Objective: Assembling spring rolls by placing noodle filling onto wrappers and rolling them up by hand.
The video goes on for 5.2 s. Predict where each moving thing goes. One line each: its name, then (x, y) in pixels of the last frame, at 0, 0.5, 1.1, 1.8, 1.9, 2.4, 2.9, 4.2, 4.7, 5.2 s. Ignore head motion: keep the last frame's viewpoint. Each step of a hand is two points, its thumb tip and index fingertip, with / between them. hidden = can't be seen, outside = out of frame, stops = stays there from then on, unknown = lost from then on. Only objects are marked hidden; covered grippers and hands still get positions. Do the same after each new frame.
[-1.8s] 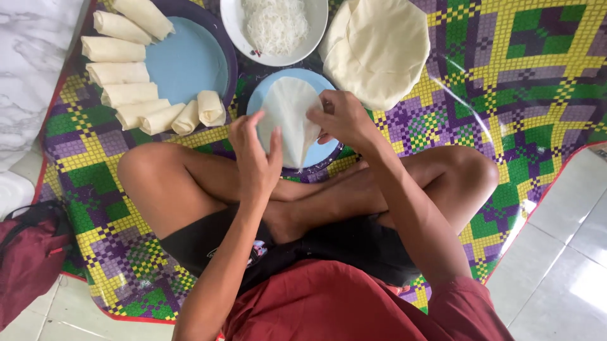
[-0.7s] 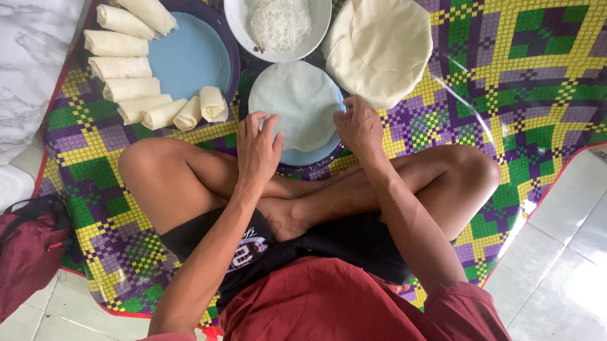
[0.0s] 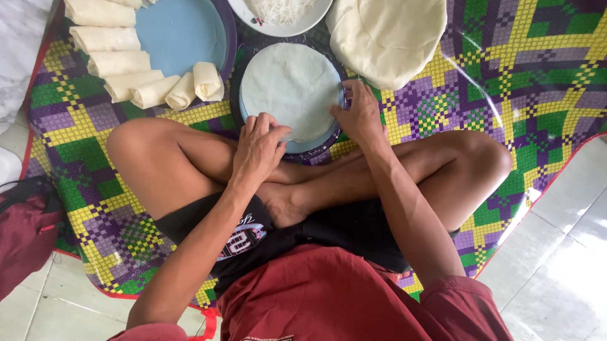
left hand: (284, 146)/(286, 134) (289, 150)/(288, 146) (290, 95)/(280, 65) (301, 99)/(289, 64) (304, 100)/(291, 65) (305, 93)/(293, 58) (299, 99)/(281, 67) (284, 97)/(267, 67) (285, 142)/(287, 138) (291, 149)/(287, 137)
right hand: (331, 110)/(345, 85) (333, 106)/(345, 82) (295, 102)/(294, 74) (327, 104)/(347, 73) (324, 106)/(344, 77) (323, 102)/(344, 71) (303, 112)/(306, 82) (299, 96)/(306, 64) (307, 147)/(308, 140) (307, 150)/(312, 148)

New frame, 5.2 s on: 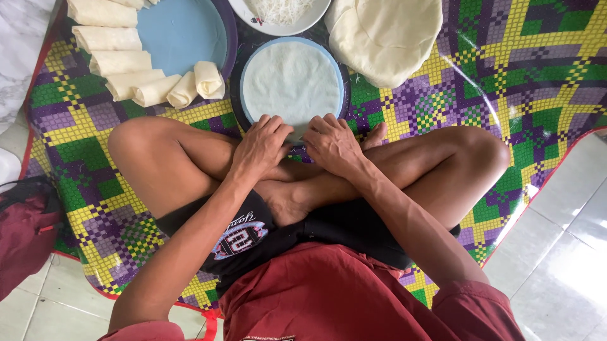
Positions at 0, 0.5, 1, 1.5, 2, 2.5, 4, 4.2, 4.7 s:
left hand: (291, 146)/(288, 135) (290, 147)/(283, 140) (283, 128)/(280, 132) (278, 139)/(275, 123) (277, 135)/(278, 115) (275, 139)/(278, 114) (288, 137)/(276, 111) (283, 90)/(279, 78) (293, 87)/(287, 54)
right hand: (308, 146)/(312, 144) (308, 144)/(310, 144) (308, 143)/(311, 144) (307, 142)/(307, 140) (304, 140)/(309, 140) (300, 140)/(306, 132) (287, 95)/(291, 64) (292, 94)/(297, 62) (296, 90)/(305, 60)

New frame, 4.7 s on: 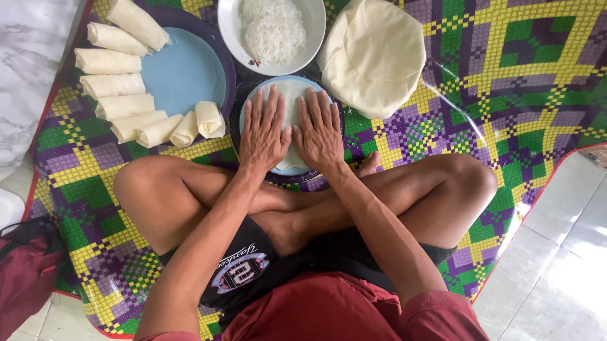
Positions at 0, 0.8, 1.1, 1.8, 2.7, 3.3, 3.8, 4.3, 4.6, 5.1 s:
left hand: (290, 124)/(283, 94) (245, 55)/(237, 28) (237, 33)/(234, 5) (255, 49)/(250, 22) (245, 46)/(246, 25) (256, 45)/(256, 49) (256, 40)/(256, 51) (249, 42)/(253, 36) (253, 52)/(255, 42) (255, 55)/(260, 45)
right hand: (292, 126)/(300, 98) (257, 68)/(268, 10) (270, 46)/(268, 21) (277, 56)/(279, 31) (274, 41)/(269, 24) (277, 54)/(282, 32) (281, 22)/(277, 19) (287, 22)/(283, 20) (292, 52)/(290, 34) (289, 20)/(283, 19)

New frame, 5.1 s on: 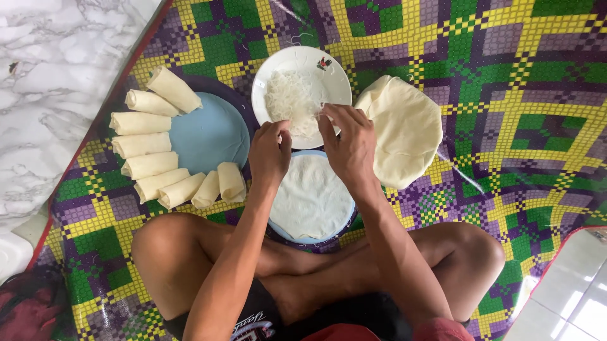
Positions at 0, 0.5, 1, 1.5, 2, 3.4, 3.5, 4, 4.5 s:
small clump of white noodles: hidden (304, 126) (305, 120) (322, 140) (328, 211) (315, 229) (316, 222) (321, 230) (315, 225)
left hand: (284, 132)/(289, 123) (292, 126)/(289, 127) (291, 135)/(286, 103) (335, 152)/(326, 115) (312, 213)/(314, 205) (315, 234)/(314, 229) (314, 234)/(312, 229) (319, 238)/(318, 235) (312, 236)/(310, 232)
right hand: (323, 114)/(318, 112) (322, 120)/(321, 118) (325, 110)/(320, 106) (344, 145)/(340, 134) (348, 214)/(344, 208) (330, 228)/(326, 223) (330, 233)/(327, 221) (319, 235)/(321, 219) (330, 226)/(325, 221)

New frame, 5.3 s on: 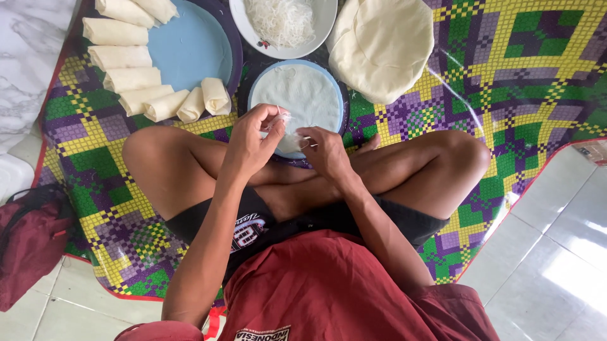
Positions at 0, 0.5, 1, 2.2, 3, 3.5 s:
small clump of white noodles: (289, 130) (298, 134) stops
left hand: (283, 122)/(282, 118) (288, 127)/(288, 121) (288, 131)/(289, 122) (303, 131)/(297, 122) (291, 128)/(289, 120) (288, 120)/(297, 128)
right hand: (305, 141)/(297, 132) (315, 137)/(305, 130) (319, 132)/(307, 130) (308, 137)/(308, 128) (314, 131)/(309, 129) (306, 133)/(302, 127)

